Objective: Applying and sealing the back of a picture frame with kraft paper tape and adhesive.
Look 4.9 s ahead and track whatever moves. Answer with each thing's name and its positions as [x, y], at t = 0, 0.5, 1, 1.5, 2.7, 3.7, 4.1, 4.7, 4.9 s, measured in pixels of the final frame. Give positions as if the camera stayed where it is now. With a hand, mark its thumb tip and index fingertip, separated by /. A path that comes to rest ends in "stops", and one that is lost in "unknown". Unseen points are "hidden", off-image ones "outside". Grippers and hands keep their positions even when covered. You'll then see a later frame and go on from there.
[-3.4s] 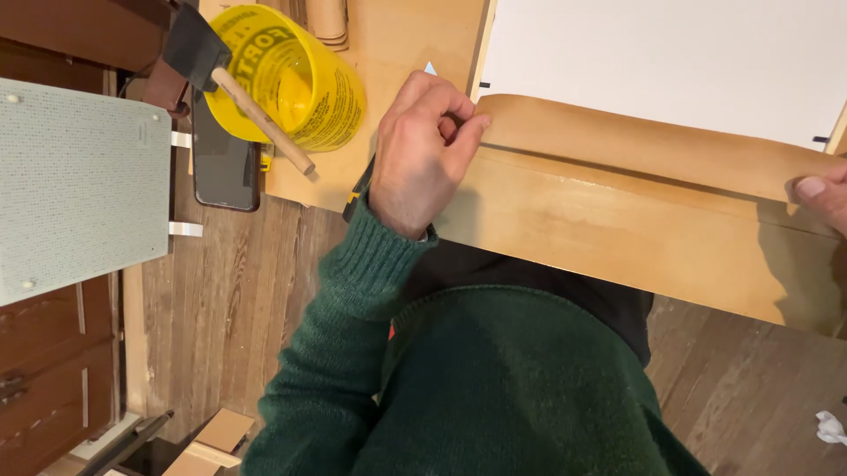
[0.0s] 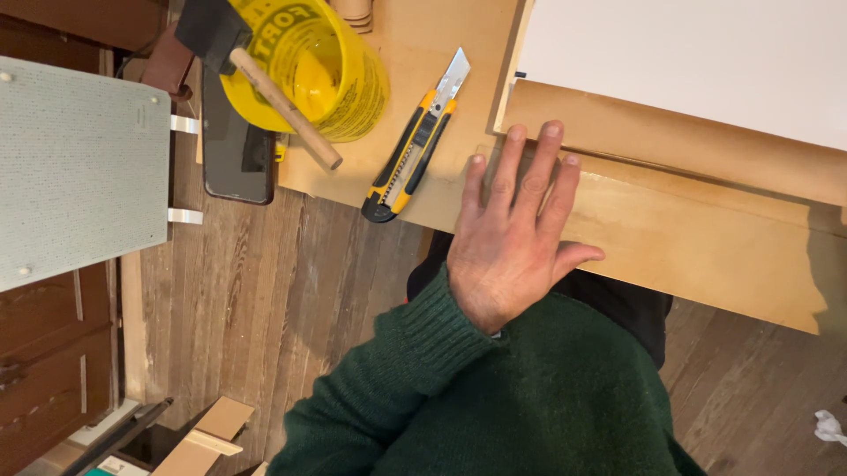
long kraft paper tape strip: [682, 139] [727, 159] [689, 156] [681, 159] [679, 159] [672, 159] [674, 159] [667, 154] [684, 155]
left hand: [598, 257]/[569, 156] [603, 248]/[553, 155] [761, 352]/[767, 227] [670, 287]/[676, 189] [672, 288]/[675, 193] [774, 339]/[785, 239] [766, 340]/[781, 240] [778, 344]/[794, 243] [800, 351]/[818, 248]

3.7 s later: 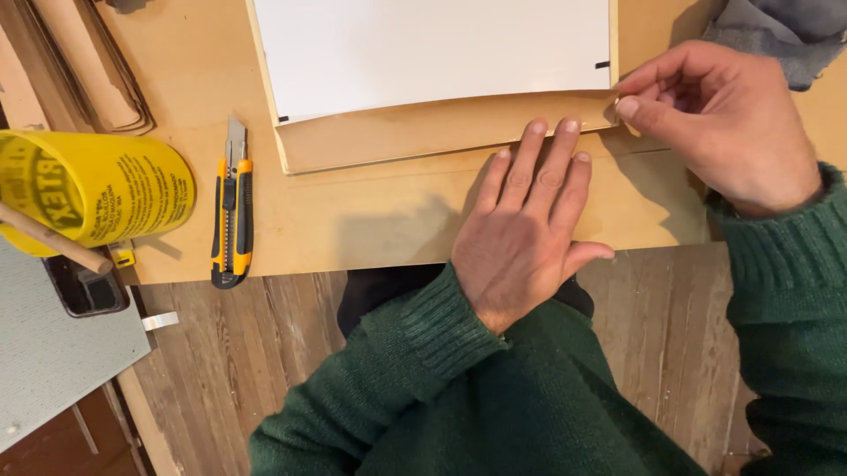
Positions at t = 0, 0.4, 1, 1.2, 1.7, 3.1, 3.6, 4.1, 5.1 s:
long kraft paper tape strip: [450, 126] [448, 126] [440, 124] [446, 121] [454, 120] [457, 108] [453, 114] [465, 126] [453, 110]
left hand: [611, 255]/[576, 157] [612, 257]/[576, 158] [624, 256]/[590, 157] [643, 256]/[614, 151] [559, 257]/[512, 153] [269, 171]/[258, 183] [261, 170]/[252, 190] [289, 169]/[279, 187] [264, 176]/[256, 193]
right hand: [625, 112]/[625, 90] [623, 116]/[625, 99] [622, 106]/[635, 83] [633, 99]/[645, 70] [639, 92]/[659, 65] [309, 173]/[318, 153] [373, 158]/[386, 142] [621, 128]/[631, 111] [319, 202]/[313, 156]

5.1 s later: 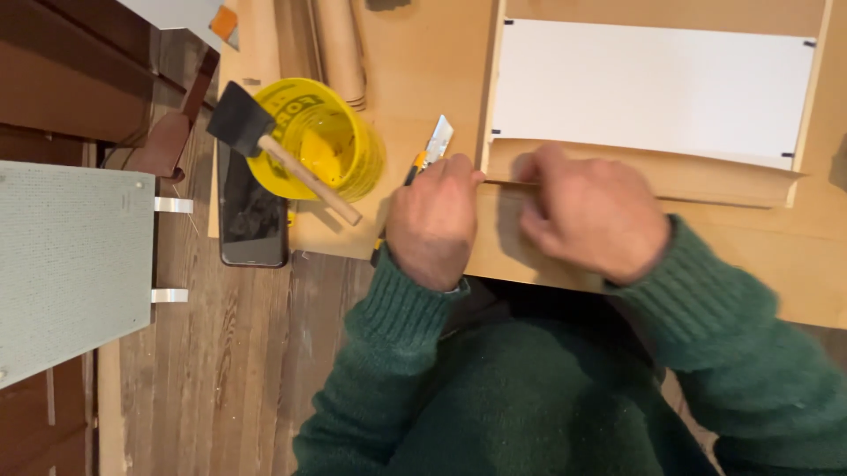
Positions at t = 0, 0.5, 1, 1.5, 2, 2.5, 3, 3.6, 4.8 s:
gray cloth: outside outside outside outside outside outside [766, 169] [675, 149] [605, 157]
left hand: [482, 174]/[463, 186] [490, 172]/[473, 184] [496, 171]/[479, 185] [499, 172]/[484, 183] [503, 169]/[485, 181] [503, 172]/[487, 181] [483, 179]/[464, 182] [480, 176]/[462, 185] [489, 173]/[469, 179]
right hand: [526, 210]/[532, 171] [623, 205]/[627, 182] [774, 222]/[790, 210] outside outside outside [742, 204]/[822, 95] [657, 201]/[662, 155] [581, 221]/[580, 172]

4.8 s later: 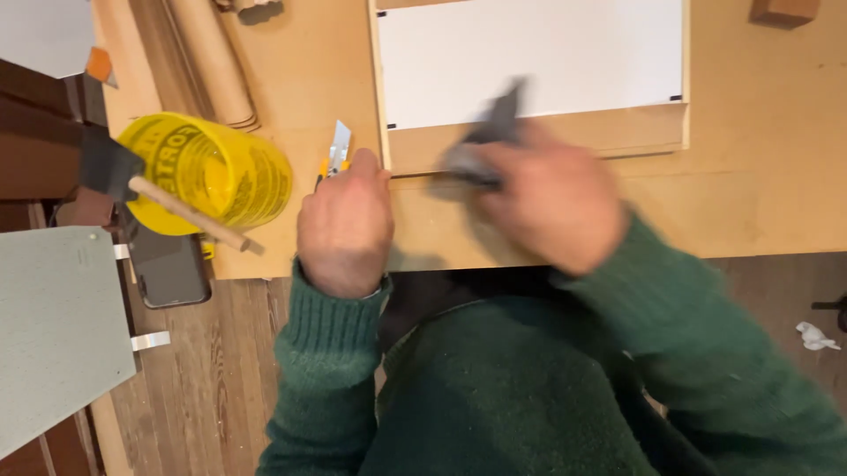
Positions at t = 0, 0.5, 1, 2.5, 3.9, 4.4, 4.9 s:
gray cloth: [490, 135] [560, 122] [726, 100] [751, 122] [381, 129] [743, 95] hidden
yellow and black utility knife: [332, 161] [332, 161] [332, 161] [332, 161] [332, 161] [332, 161] [333, 197]
left hand: [387, 171]/[369, 181] [398, 170]/[380, 178] [397, 164]/[381, 176] [400, 166]/[383, 176] [368, 184]/[361, 176] [372, 219]/[356, 242] [388, 247]/[371, 272]
right hand: [487, 201]/[475, 153] [532, 180]/[536, 135] [694, 133]/[713, 126] [727, 177]/[713, 133] [404, 164]/[391, 145] [715, 127]/[738, 61] [679, 97]/[674, 77]

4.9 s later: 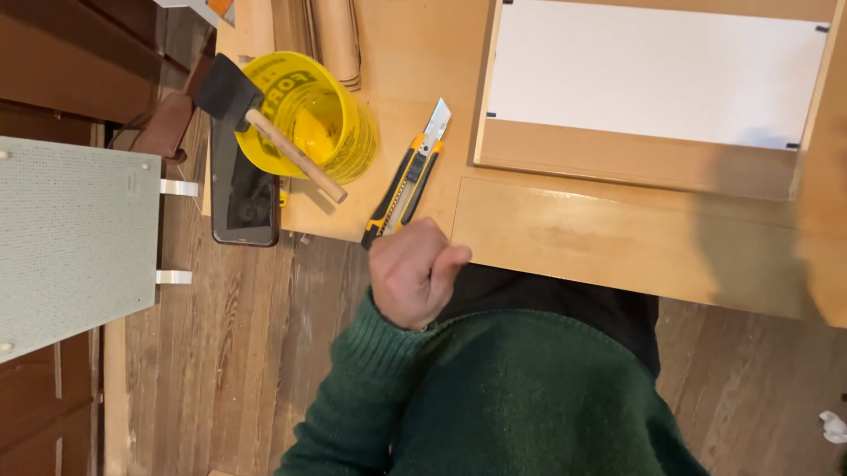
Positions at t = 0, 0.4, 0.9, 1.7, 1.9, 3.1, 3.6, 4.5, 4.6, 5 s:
wooden picture frame with white backing: [654, 73] [654, 73] [654, 73] [654, 73] [654, 73] [654, 73] [628, 106] [600, 1] [596, 8] [585, 8]
yellow and black utility knife: [409, 177] [407, 185] [383, 176] stops
left hand: [469, 239]/[441, 259] [457, 240]/[437, 262] [463, 243]/[433, 263] [470, 237]/[460, 256] [474, 232]/[464, 257] [456, 154]/[447, 104] [556, 206]/[585, 126] [587, 103]/[506, 7] [562, 111]/[490, 13] [548, 210]/[551, 129]
right hand: [784, 153]/[784, 132] [517, 172]/[506, 149] [505, 139]/[491, 128] [713, 277]/[798, 211] [735, 279]/outside outside [766, 44]/outside [698, 134]/[742, 58] [676, 159]/[716, 90] [673, 103]/[712, 98]

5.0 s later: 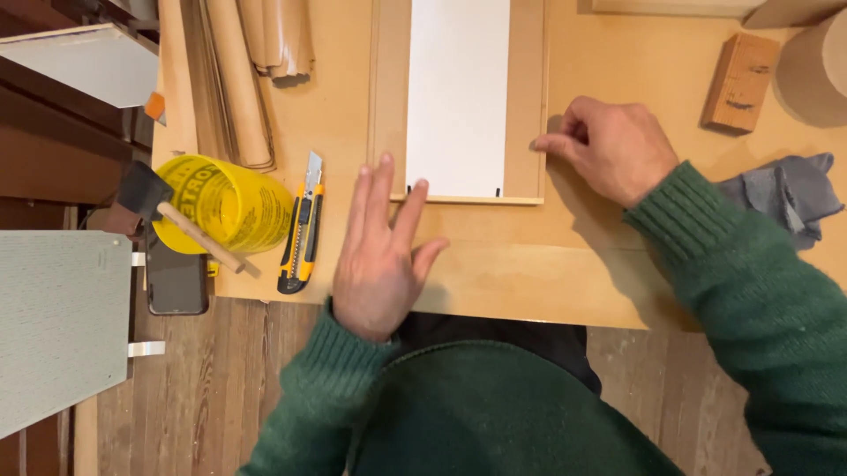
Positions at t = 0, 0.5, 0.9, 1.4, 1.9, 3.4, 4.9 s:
wooden picture frame with white backing: [458, 77] [475, 74] stops
short kraft paper tape strip: hidden hidden hidden hidden [233, 20] [483, 245] [665, 112]
short kraft paper tape strip: hidden hidden hidden hidden hidden [483, 252] [813, 192]
left hand: [440, 245]/[419, 180] [409, 237]/[349, 180] [406, 234]/[336, 164] [363, 268]/[326, 299] [345, 268]/[312, 296] [383, 253]/[340, 214] [561, 119]/[564, 78]
right hand: [538, 145]/[573, 136] [542, 108]/[576, 110] [569, 223]/[600, 216] [446, 169]/[481, 173] [245, 58]/[243, 17] [570, 228]/[579, 240] [841, 280]/outside

